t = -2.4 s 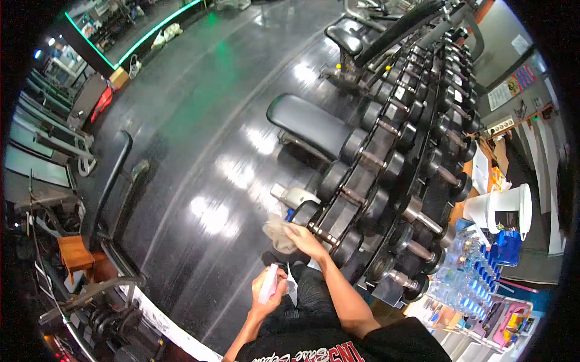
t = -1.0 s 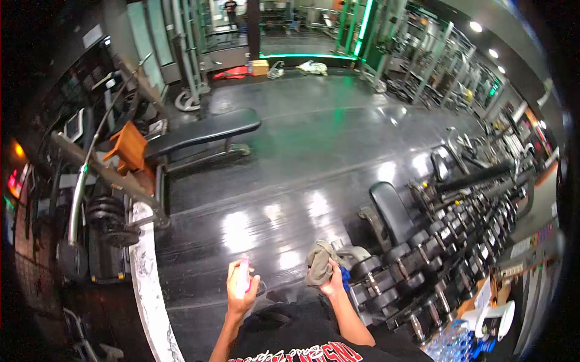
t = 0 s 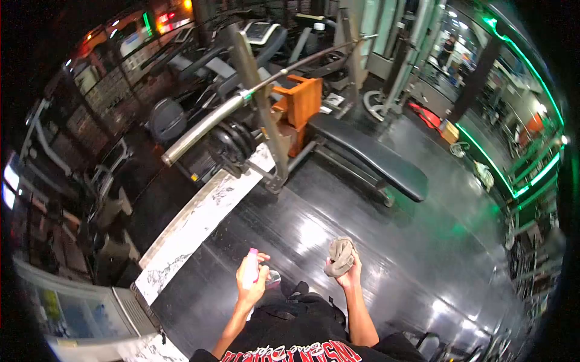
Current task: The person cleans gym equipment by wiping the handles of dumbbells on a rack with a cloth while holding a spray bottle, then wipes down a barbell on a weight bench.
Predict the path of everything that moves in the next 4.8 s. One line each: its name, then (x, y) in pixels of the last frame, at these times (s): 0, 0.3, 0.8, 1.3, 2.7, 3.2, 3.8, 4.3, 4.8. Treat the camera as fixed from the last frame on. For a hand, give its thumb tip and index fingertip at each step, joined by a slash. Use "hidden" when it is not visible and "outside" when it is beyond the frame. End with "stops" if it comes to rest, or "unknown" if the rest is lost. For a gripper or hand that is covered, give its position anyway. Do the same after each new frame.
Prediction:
spray bottle with pink and white nozzle: (252, 270) (224, 249) (176, 202) (159, 200) (151, 182) (135, 153) (131, 170) (148, 180) (145, 186)
grey cleaning cloth: (340, 256) (305, 218) (230, 176) (163, 158) (182, 174) (191, 185) (190, 151) (160, 157) (159, 151)
left hand: (267, 264)/(263, 257) (236, 240)/(230, 235) (184, 192)/(180, 188) (164, 189)/(163, 187) (159, 174)/(156, 171) (145, 148)/(140, 142) (141, 165)/(134, 158) (157, 173)/(150, 169) (153, 178)/(147, 175)
right hand: (354, 246)/(344, 239) (314, 204)/(302, 201) (233, 166)/(228, 168) (170, 160)/(156, 151) (184, 156)/(176, 165) (192, 167)/(184, 173) (194, 150)/(190, 145) (165, 152)/(161, 148) (169, 145)/(154, 142)

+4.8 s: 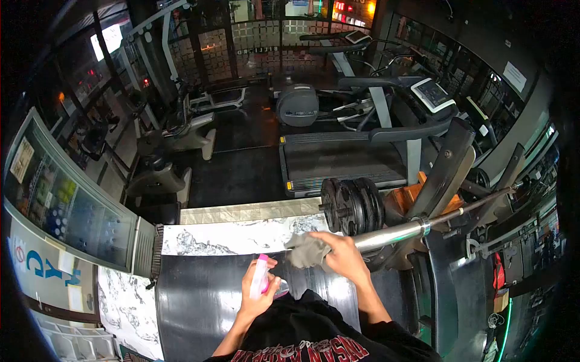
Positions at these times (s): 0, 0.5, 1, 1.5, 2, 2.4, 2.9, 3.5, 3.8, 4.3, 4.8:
spray bottle with pink and white nozzle: (262, 279) (268, 278) (263, 277) (289, 277) (290, 279) (264, 281) (262, 271) (275, 264) (275, 265) (278, 262) (283, 265)
grey cleaning cloth: (308, 250) (297, 246) (311, 266) (324, 276) (316, 270) (302, 242) (328, 276) (324, 249) (361, 243) (336, 249) (329, 246)
left hand: (278, 277)/(272, 265) (285, 275)/(279, 263) (278, 271)/(271, 259) (300, 272)/(295, 255) (302, 277)/(298, 257) (279, 277)/(275, 260) (280, 269)/(277, 252) (292, 259)/(290, 243) (293, 260)/(291, 243) (300, 263)/(291, 236) (313, 272)/(298, 246)
right hand: (325, 250)/(309, 231) (303, 242)/(300, 233) (323, 274)/(309, 265) (334, 276)/(329, 262) (331, 252)/(317, 250) (322, 241)/(304, 234) (344, 266)/(328, 262) (328, 261)/(317, 246) (371, 254)/(364, 237) (345, 260)/(338, 245) (326, 264)/(319, 246)

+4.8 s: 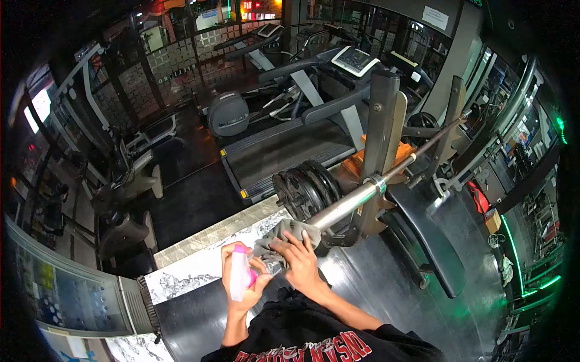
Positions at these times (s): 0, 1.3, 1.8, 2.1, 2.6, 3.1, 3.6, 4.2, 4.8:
spray bottle with pink and white nozzle: (242, 273) (272, 251) (271, 252) (266, 257) (242, 274) (248, 276) (256, 281) (260, 273) (275, 245)
grey cleaning cloth: (285, 239) (331, 216) (330, 215) (331, 211) (303, 232) (288, 240) (295, 236) (313, 232) (322, 219)
left hand: (272, 270)/(249, 249) (298, 250)/(274, 228) (297, 251)/(275, 229) (287, 248)/(271, 233) (266, 265)/(245, 250) (273, 265)/(253, 251) (284, 274)/(262, 258) (285, 266)/(267, 249) (299, 236)/(280, 224)
right hand: (290, 256)/(275, 242) (346, 238)/(332, 206) (327, 242)/(331, 206) (325, 223)/(339, 204) (320, 237)/(304, 222) (302, 241)/(291, 233) (306, 239)/(293, 229) (324, 235)/(309, 226) (332, 228)/(317, 215)

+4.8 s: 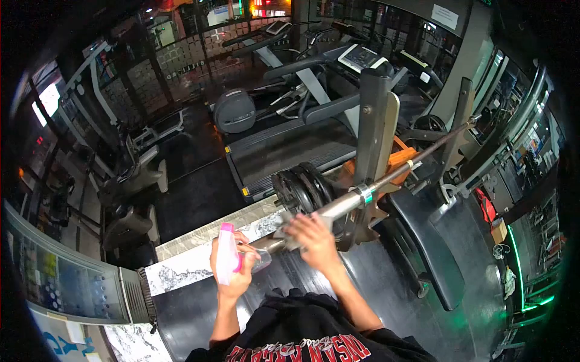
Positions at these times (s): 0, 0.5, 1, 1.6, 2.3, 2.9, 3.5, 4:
spray bottle with pink and white nozzle: (230, 255) (251, 253) (252, 254) (254, 257) (245, 265) (247, 264) (266, 265) (262, 264)
grey cleaning cloth: (295, 230) (316, 215) (347, 201) (352, 195) (336, 199) (341, 188) (336, 191) (300, 211)
left hand: (255, 249)/(238, 236) (269, 244)/(256, 235) (268, 244)/(257, 236) (268, 247)/(256, 235) (257, 254)/(250, 245) (260, 253)/(252, 245) (275, 255)/(271, 251) (272, 256)/(268, 251)
right hand: (306, 239)/(288, 226) (326, 223)/(315, 208) (358, 210)/(353, 192) (364, 204)/(355, 187) (344, 208)/(341, 190) (351, 184)/(345, 179) (340, 188)/(334, 184) (308, 206)/(297, 202)

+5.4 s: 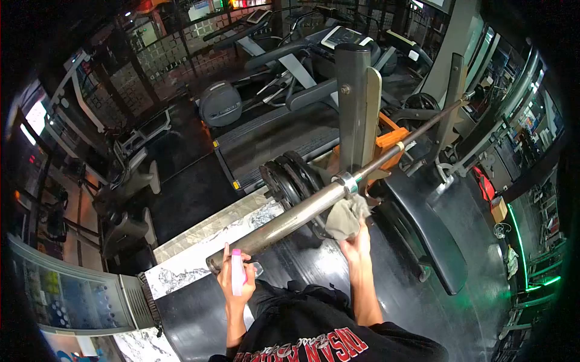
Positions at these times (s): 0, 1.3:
spray bottle with pink and white nozzle: (238, 272) (198, 277)
grey cleaning cloth: (345, 217) (282, 231)
left hand: (249, 260)/(239, 253) (213, 262)/(199, 253)
right hand: (360, 209)/(349, 202) (295, 237)/(281, 233)

